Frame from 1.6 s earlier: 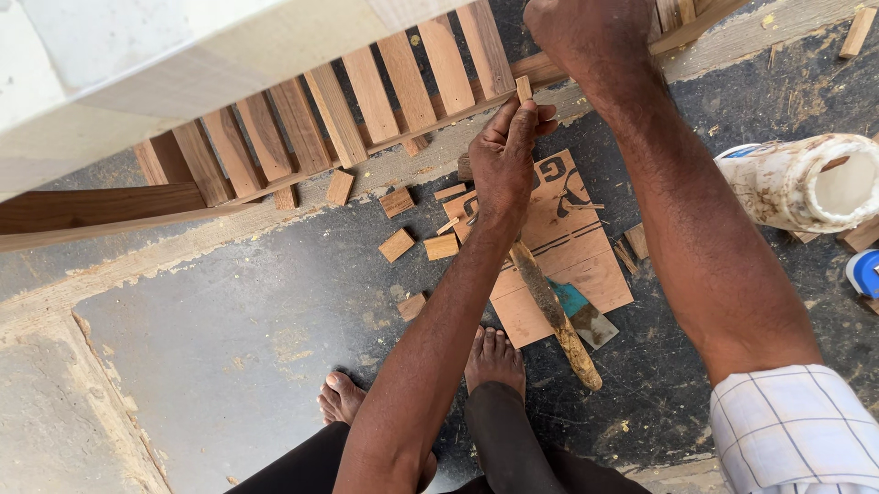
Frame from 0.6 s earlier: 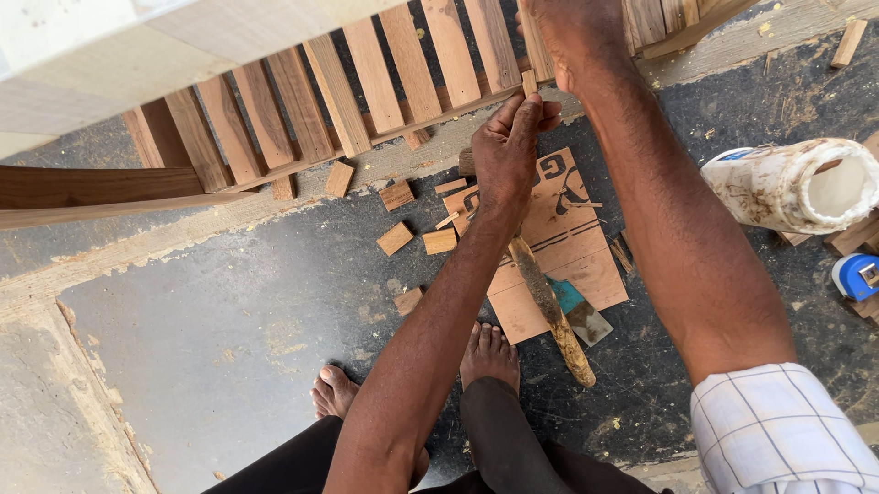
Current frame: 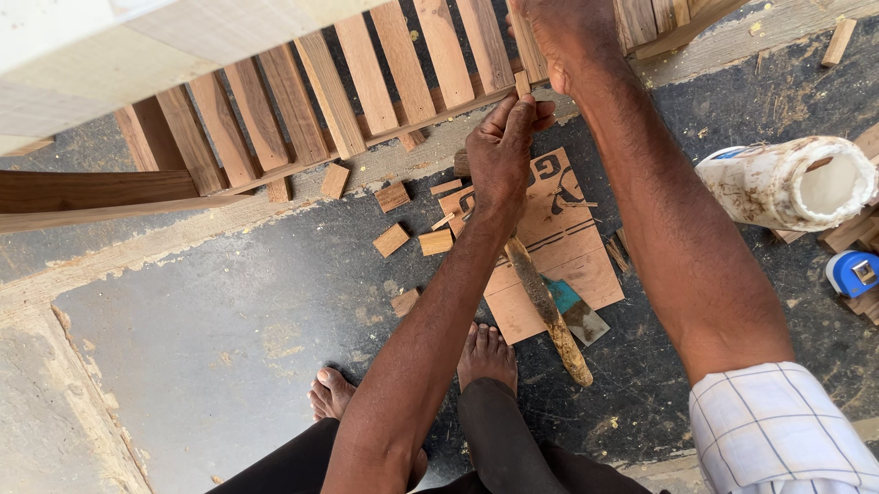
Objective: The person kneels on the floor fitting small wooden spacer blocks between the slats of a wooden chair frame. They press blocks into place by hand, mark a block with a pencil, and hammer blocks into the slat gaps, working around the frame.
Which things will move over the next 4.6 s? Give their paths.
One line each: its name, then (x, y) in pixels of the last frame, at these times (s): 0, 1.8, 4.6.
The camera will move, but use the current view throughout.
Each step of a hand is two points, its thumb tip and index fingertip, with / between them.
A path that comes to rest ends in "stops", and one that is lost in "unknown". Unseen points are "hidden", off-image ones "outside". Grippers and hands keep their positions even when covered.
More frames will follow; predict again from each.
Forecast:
narrow wooden spacer block: (522, 85) (578, 78) (558, 97)
light orange wooden slat: hidden (602, 28) outside
left hand: (530, 92)/(545, 88) (586, 88)/(593, 74) (567, 111)/(581, 109)
right hand: outside outside (661, 5)/(660, 11)

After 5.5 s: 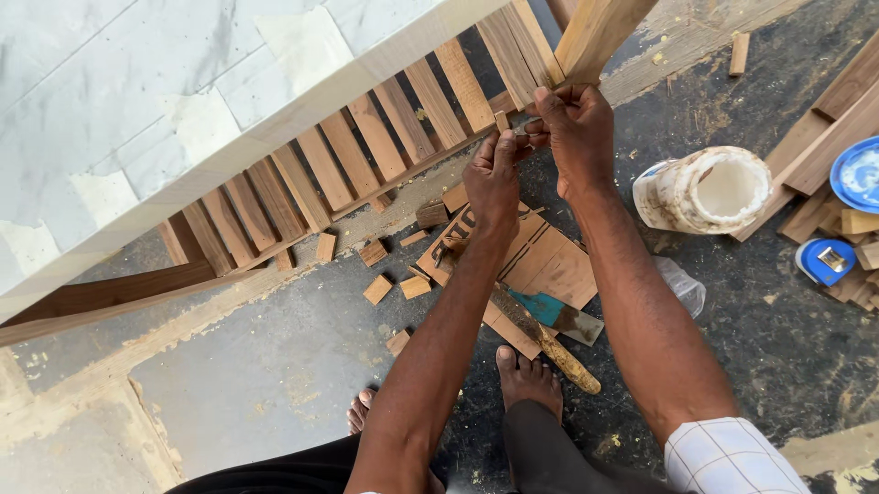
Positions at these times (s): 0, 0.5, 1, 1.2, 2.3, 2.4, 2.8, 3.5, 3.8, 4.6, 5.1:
narrow wooden spacer block: (501, 122) (499, 120) (499, 119) (499, 118) (544, 137) (542, 122) (528, 102) hidden hidden (413, 269) (506, 279)
wooden-handled hammer: (536, 333) (536, 333) (536, 333) (536, 333) (536, 333) (536, 333) (536, 333) (536, 333) (536, 333) (508, 273) (558, 289)
chisel with teal collar: (536, 305) (536, 305) (536, 305) (536, 305) (536, 305) (536, 305) (536, 305) (536, 305) (536, 305) (538, 285) (518, 253)
left hand: (508, 125)/(523, 123) (504, 128)/(520, 130) (504, 128)/(521, 132) (504, 128)/(521, 131) (526, 159)/(520, 135) (502, 147)/(508, 109) (473, 136)/(499, 109) (521, 192)/(514, 167) (525, 240)/(521, 233) (321, 459)/(320, 430) (382, 374)/(390, 354)
right hand: (540, 86)/(550, 93) (530, 103)/(537, 97) (524, 101)/(524, 91) (523, 101)/(523, 90) (558, 155)/(552, 155) (553, 137)/(550, 140) (536, 112)/(534, 122) (543, 215)/(535, 211) (519, 261)/(517, 245) (419, 283)/(422, 267) (508, 293)/(516, 283)

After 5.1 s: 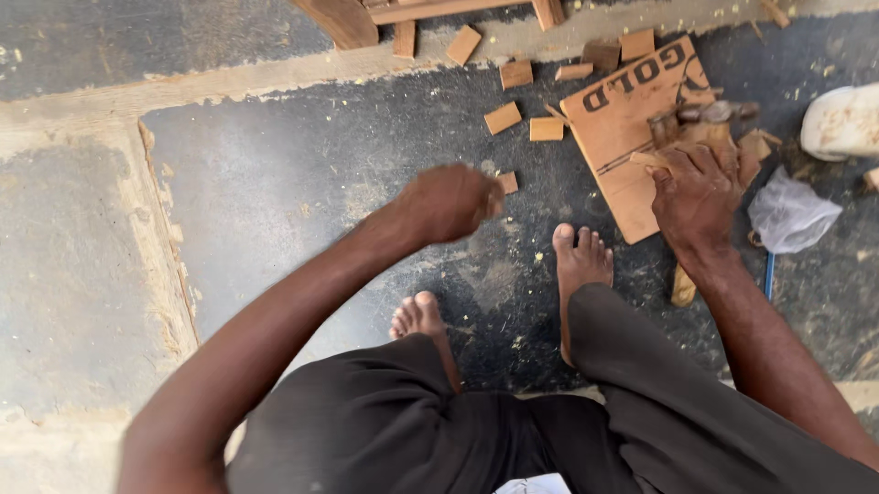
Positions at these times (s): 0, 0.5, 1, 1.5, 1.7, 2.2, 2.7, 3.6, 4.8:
narrow wooden spacer block: (644, 161) (623, 315) (632, 238) (616, 211) (614, 212) (618, 204) (623, 202) (617, 201) (594, 210)
yellowish wooden block: (547, 129) (550, 154) (630, 204) (629, 203) (632, 202) (634, 198) (636, 196) (633, 194) (641, 198)
chisel with teal collar: (673, 137) (677, 187) stops
blue pen: (769, 274) (769, 274) (769, 274) (769, 274) (769, 274) (769, 274) (769, 274) (769, 274) (718, 263)
left hand: (488, 210)/(494, 197) (537, 174)/(546, 142) (590, 203)/(628, 176) (593, 224)/(607, 183) (597, 230)/(607, 178) (605, 204)/(614, 182) (609, 196)/(619, 180) (621, 206)/(612, 211) (597, 211)/(586, 217)
right hand: (641, 176)/(652, 169) (614, 323)/(627, 309) (626, 250)/(639, 237) (615, 229)/(626, 213) (615, 229)/(628, 216) (616, 222)/(633, 210) (621, 217)/(634, 210) (623, 213)/(633, 207) (714, 274)/(720, 262)

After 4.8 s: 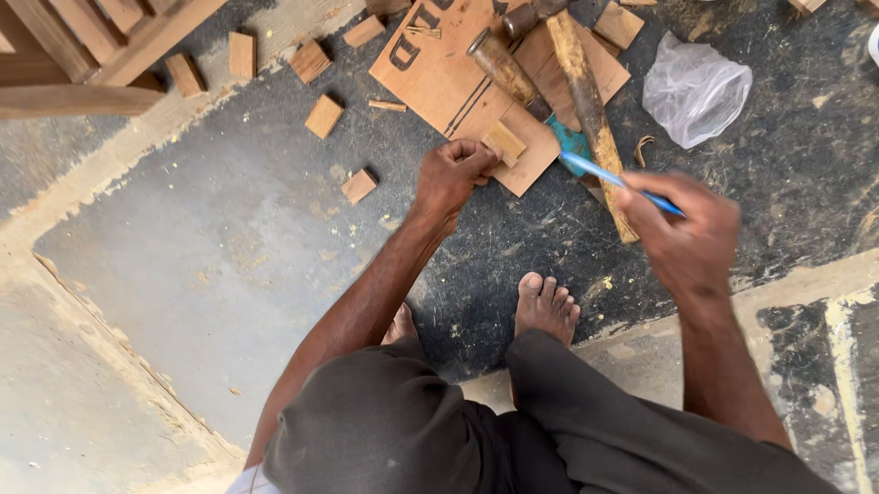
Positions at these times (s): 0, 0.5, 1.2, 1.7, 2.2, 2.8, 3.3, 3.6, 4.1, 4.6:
narrow wooden spacer block: (496, 150) (497, 149) (498, 151) (502, 145) (519, 129) (518, 131) (499, 153) (496, 155) (613, 175) (765, 202)
wooden-handled hammer: (585, 107) (585, 107) (585, 107) (585, 107) (585, 107) (585, 107) (585, 107) (585, 107) (585, 107) (585, 82)
blue pen: (621, 182) (553, 123) (577, 142) (536, 152) (535, 145) (595, 139) (562, 149) (551, 151) (573, 172) (814, 222)
left hand: (497, 150)/(491, 160) (495, 156)/(490, 164) (492, 158)/(488, 165) (499, 152)/(482, 146) (518, 133)/(493, 119) (518, 139)/(499, 145) (498, 157)/(482, 167) (495, 161)/(478, 169) (423, 139)/(420, 151) (446, 38)/(440, 51)
right hand: (629, 193)/(633, 175) (566, 153)/(571, 147) (553, 154)/(551, 139) (517, 170)/(521, 156) (525, 152)/(532, 137) (597, 129)/(590, 111) (539, 163)/(534, 150) (531, 172)/(526, 163) (570, 174)/(581, 164) (597, 151)/(615, 117)

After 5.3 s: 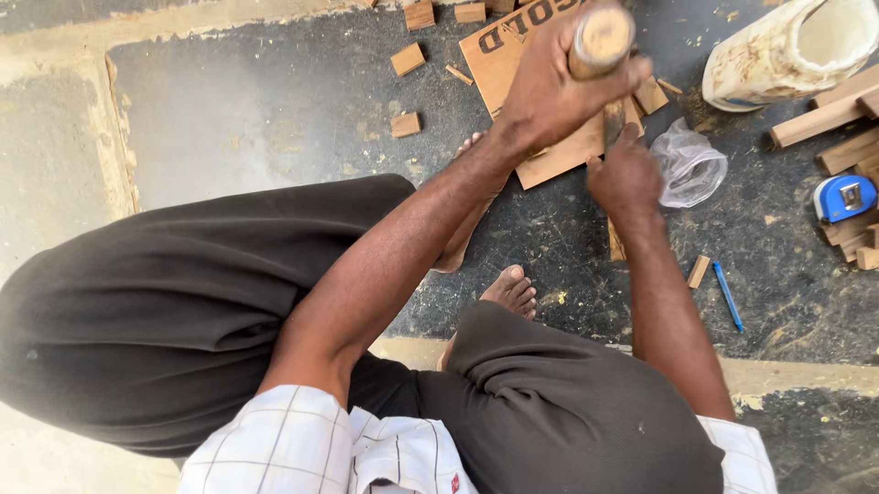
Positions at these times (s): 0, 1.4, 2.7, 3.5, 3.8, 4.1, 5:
wooden-handled hammer: (615, 144) outside (867, 219) (705, 130) (711, 143) (778, 165) (769, 182)
chisel with teal collar: (606, 75) (582, 92) (574, 84) (572, 103) (580, 96) (594, 97) (590, 101)
left hand: (639, 85)/(625, 63) (602, 119)/(592, 104) (598, 116)/(590, 103) (592, 131)/(590, 114) (601, 121)/(608, 94) (610, 123)/(606, 107) (608, 129)/(611, 102)
right hand: (598, 154)/(637, 125) (713, 169)/(756, 88) (745, 205)/(822, 131) (723, 181)/(762, 125) (710, 211)/(757, 142) (741, 222)/(801, 166) (700, 218)/(788, 123)

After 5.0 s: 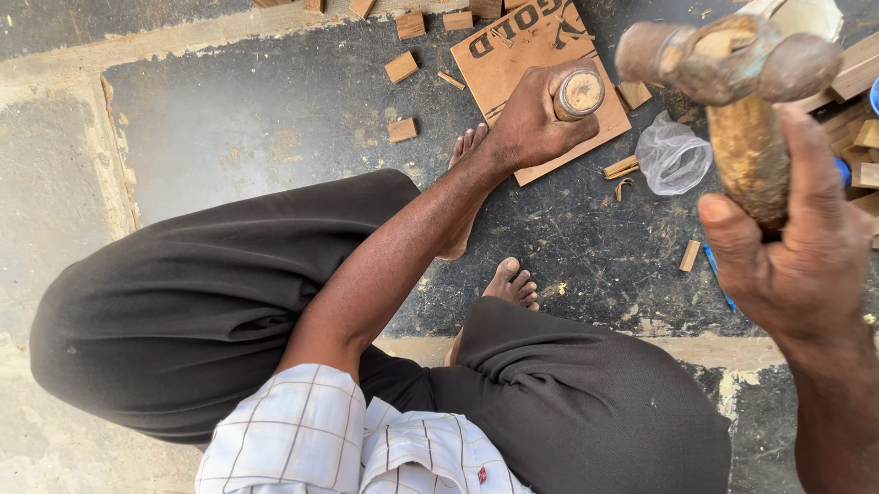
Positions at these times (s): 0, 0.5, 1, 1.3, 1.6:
wooden-handled hammer: (749, 158) (709, 128) (676, 132) (671, 149) (757, 139)
left hand: (597, 122)/(598, 97) (592, 124)/(595, 96) (584, 126)/(590, 96) (589, 127)/(584, 111) (595, 118)/(591, 100)
right hand: (689, 198)/(763, 106) (688, 175)/(726, 103) (676, 169)/(720, 100) (695, 193)/(735, 129) (716, 197)/(772, 137)

